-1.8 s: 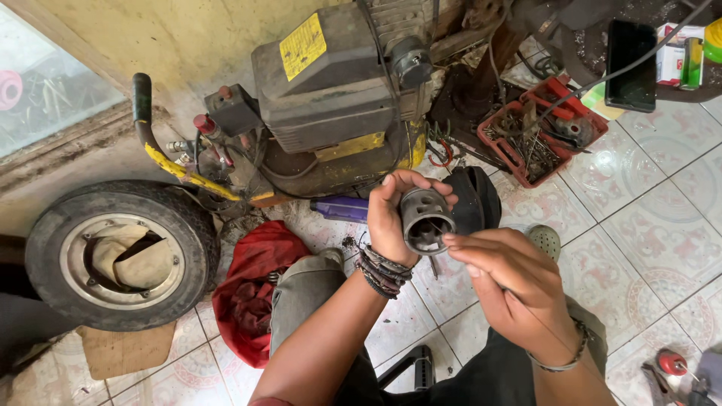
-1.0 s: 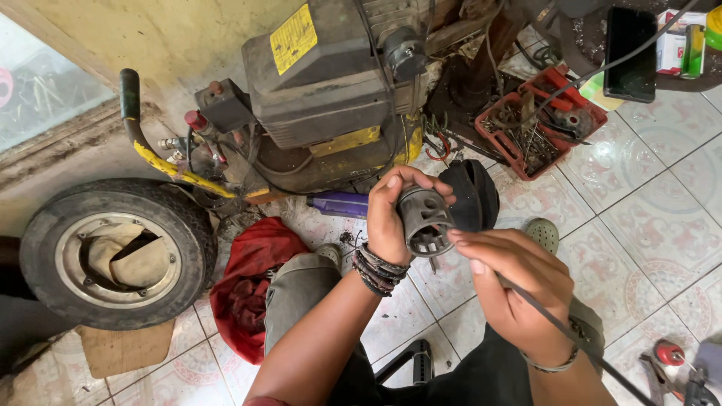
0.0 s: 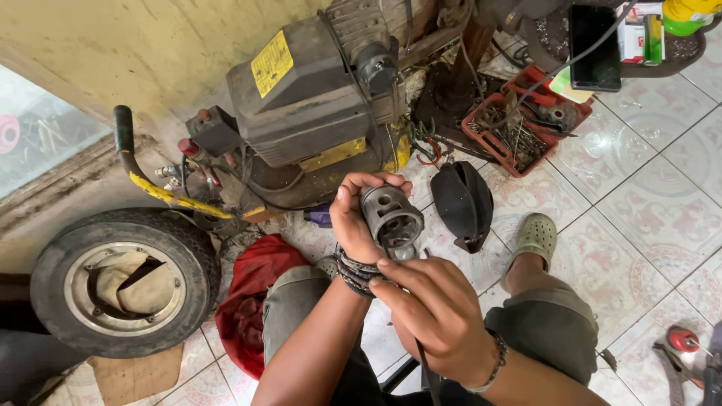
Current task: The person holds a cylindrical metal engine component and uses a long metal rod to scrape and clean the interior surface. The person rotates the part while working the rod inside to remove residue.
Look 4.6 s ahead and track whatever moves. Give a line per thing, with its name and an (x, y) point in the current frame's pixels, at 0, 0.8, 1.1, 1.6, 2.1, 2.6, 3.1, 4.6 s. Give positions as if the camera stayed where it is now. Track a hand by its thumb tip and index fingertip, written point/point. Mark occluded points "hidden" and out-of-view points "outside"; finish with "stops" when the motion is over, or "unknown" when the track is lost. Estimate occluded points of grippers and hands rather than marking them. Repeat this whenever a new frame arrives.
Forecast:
long hacksaw blade: (425, 364) (413, 355) (410, 359) (391, 352) (393, 353) (395, 356) (413, 370) (440, 343)
right hand: (398, 300)/(375, 281) (397, 283)/(377, 275) (392, 299)/(372, 282) (383, 305)/(367, 300) (381, 302)/(374, 303) (384, 310)/(379, 315) (390, 324)/(385, 324) (411, 289)/(401, 300)

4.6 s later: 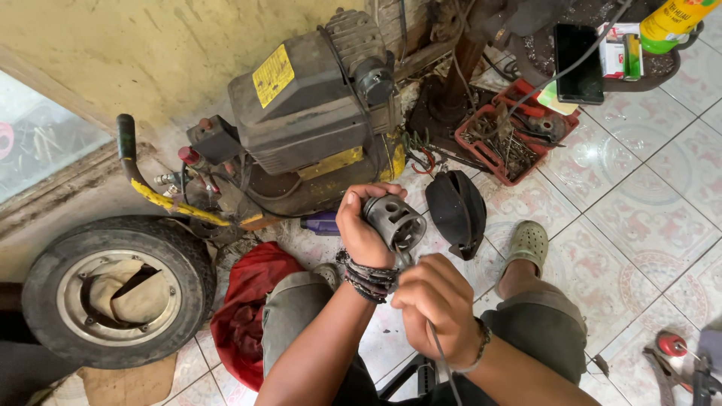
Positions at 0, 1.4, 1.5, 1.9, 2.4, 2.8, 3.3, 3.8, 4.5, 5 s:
long hacksaw blade: (438, 342) (484, 318) (491, 324) (502, 333) (503, 332) (521, 324) (517, 319) (517, 313) (493, 336) (485, 322)
left hand: (355, 195)/(381, 198) (365, 181)/(400, 197) (365, 181)/(399, 196) (364, 185)/(398, 197) (364, 186)/(402, 196) (359, 188)/(394, 193) (350, 185)/(390, 189) (356, 184)/(391, 191) (346, 182)/(381, 192) (363, 187)/(395, 196)
right hand: (410, 289)/(400, 301) (437, 277)/(427, 289) (440, 272)/(427, 285) (448, 261)/(429, 274) (450, 262)/(427, 276) (447, 253)/(429, 271) (451, 263)/(437, 276) (450, 264)/(434, 273) (438, 281)/(427, 290) (442, 267)/(420, 270)

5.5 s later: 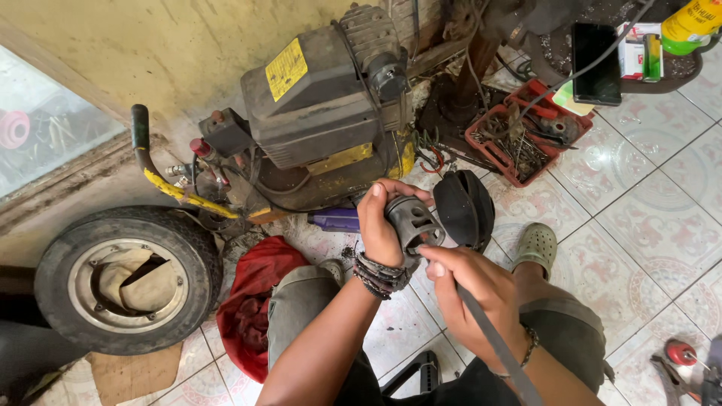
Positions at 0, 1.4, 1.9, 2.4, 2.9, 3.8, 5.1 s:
long hacksaw blade: (487, 327) (513, 324) (509, 322) (533, 310) (525, 315) (552, 289) (540, 293)
left hand: (380, 184)/(410, 195) (366, 181)/(396, 193) (361, 183)/(391, 191) (367, 184)/(400, 194) (380, 183)/(400, 187) (388, 187)/(408, 193) (376, 184)/(395, 189)
right hand: (440, 264)/(424, 249) (446, 257)/(422, 235) (455, 250)/(438, 239) (464, 245)/(453, 231) (455, 231)/(434, 230) (481, 229)/(464, 227) (472, 229)/(453, 232)

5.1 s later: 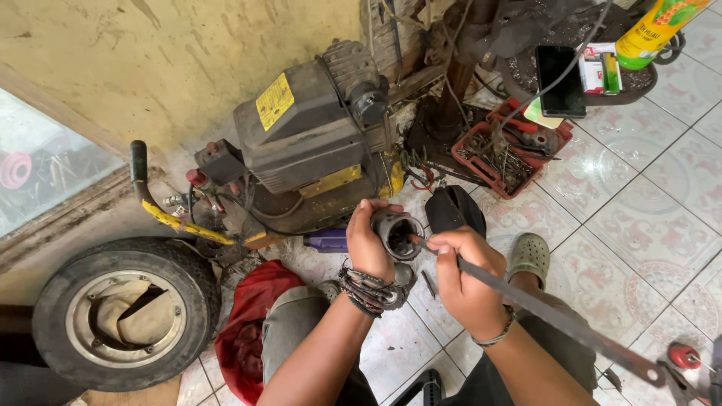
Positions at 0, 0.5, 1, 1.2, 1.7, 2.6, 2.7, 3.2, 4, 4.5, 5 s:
long hacksaw blade: (517, 297) (529, 257) (521, 254) (525, 278) (533, 278) (520, 291) (528, 262) (511, 308) (515, 295) (491, 316) (496, 302)
left hand: (363, 204)/(382, 207) (363, 204)/(385, 210) (364, 204)/(388, 212) (364, 203)/(388, 209) (371, 203)/(398, 213) (370, 206)/(396, 216) (371, 207)/(399, 216) (371, 204)/(399, 215) (367, 203)/(395, 213) (364, 202)/(392, 212) (362, 201)/(389, 211)
right hand: (450, 240)/(433, 244) (450, 231)/(437, 232) (443, 234)/(430, 238) (452, 233)/(437, 234) (453, 234)/(439, 233) (432, 245)/(414, 251) (444, 236)/(427, 239) (425, 255)/(407, 258) (424, 251)/(406, 256) (423, 257)/(403, 266) (434, 246)/(414, 249)

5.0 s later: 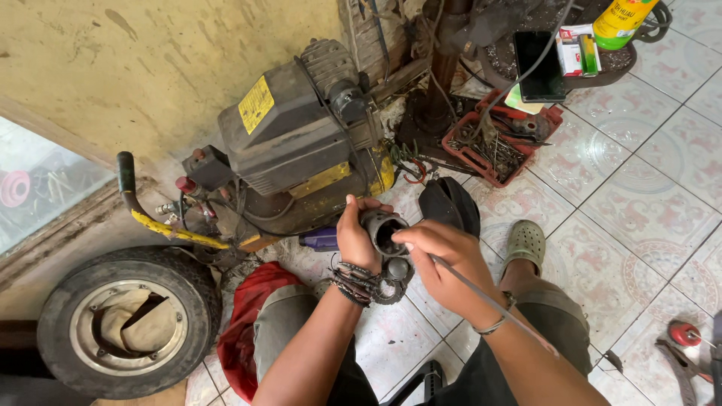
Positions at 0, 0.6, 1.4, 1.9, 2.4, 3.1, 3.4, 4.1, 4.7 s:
long hacksaw blade: (474, 289) (480, 286) (473, 285) (487, 276) (519, 275) (504, 302) (497, 301) (508, 291) (495, 293)
right hand: (412, 238)/(393, 241) (421, 231)/(404, 231) (402, 243)/(384, 250) (413, 236)/(397, 244) (439, 235)/(423, 240) (421, 244)/(401, 252) (409, 250)/(387, 252) (415, 246)/(394, 244) (402, 253)/(384, 252)

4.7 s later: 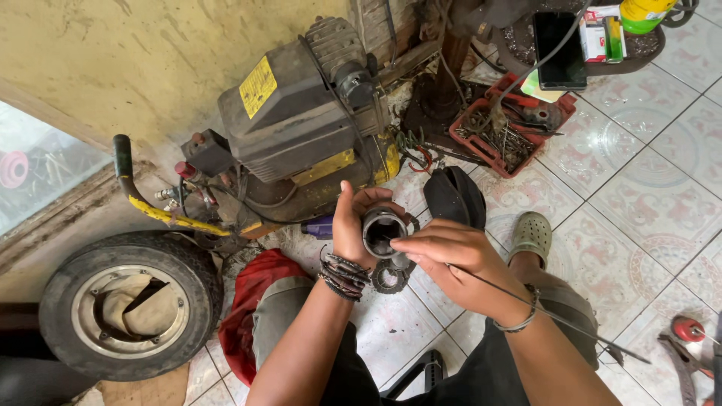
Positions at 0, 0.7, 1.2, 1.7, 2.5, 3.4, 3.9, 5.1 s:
gray metal piston: (385, 229) (391, 235) (389, 230) (390, 230) (392, 232) (399, 228) (404, 230) (396, 228)
long hacksaw blade: (510, 294) (548, 285) (513, 308) (500, 284) (542, 252) (528, 274) (512, 294) (525, 259)
left hand: (342, 183)/(390, 195) (353, 184)/(395, 196) (345, 185)/(384, 191) (342, 193)/(381, 197) (342, 194)/(385, 196) (366, 193)/(399, 198) (371, 194)/(408, 201) (357, 194)/(394, 199)
right hand: (411, 249)/(392, 248) (426, 243)/(404, 241) (432, 235)/(408, 232) (437, 225)/(413, 229) (446, 219)/(424, 222) (433, 227)/(412, 231) (436, 230)/(414, 233) (426, 227)/(412, 236)

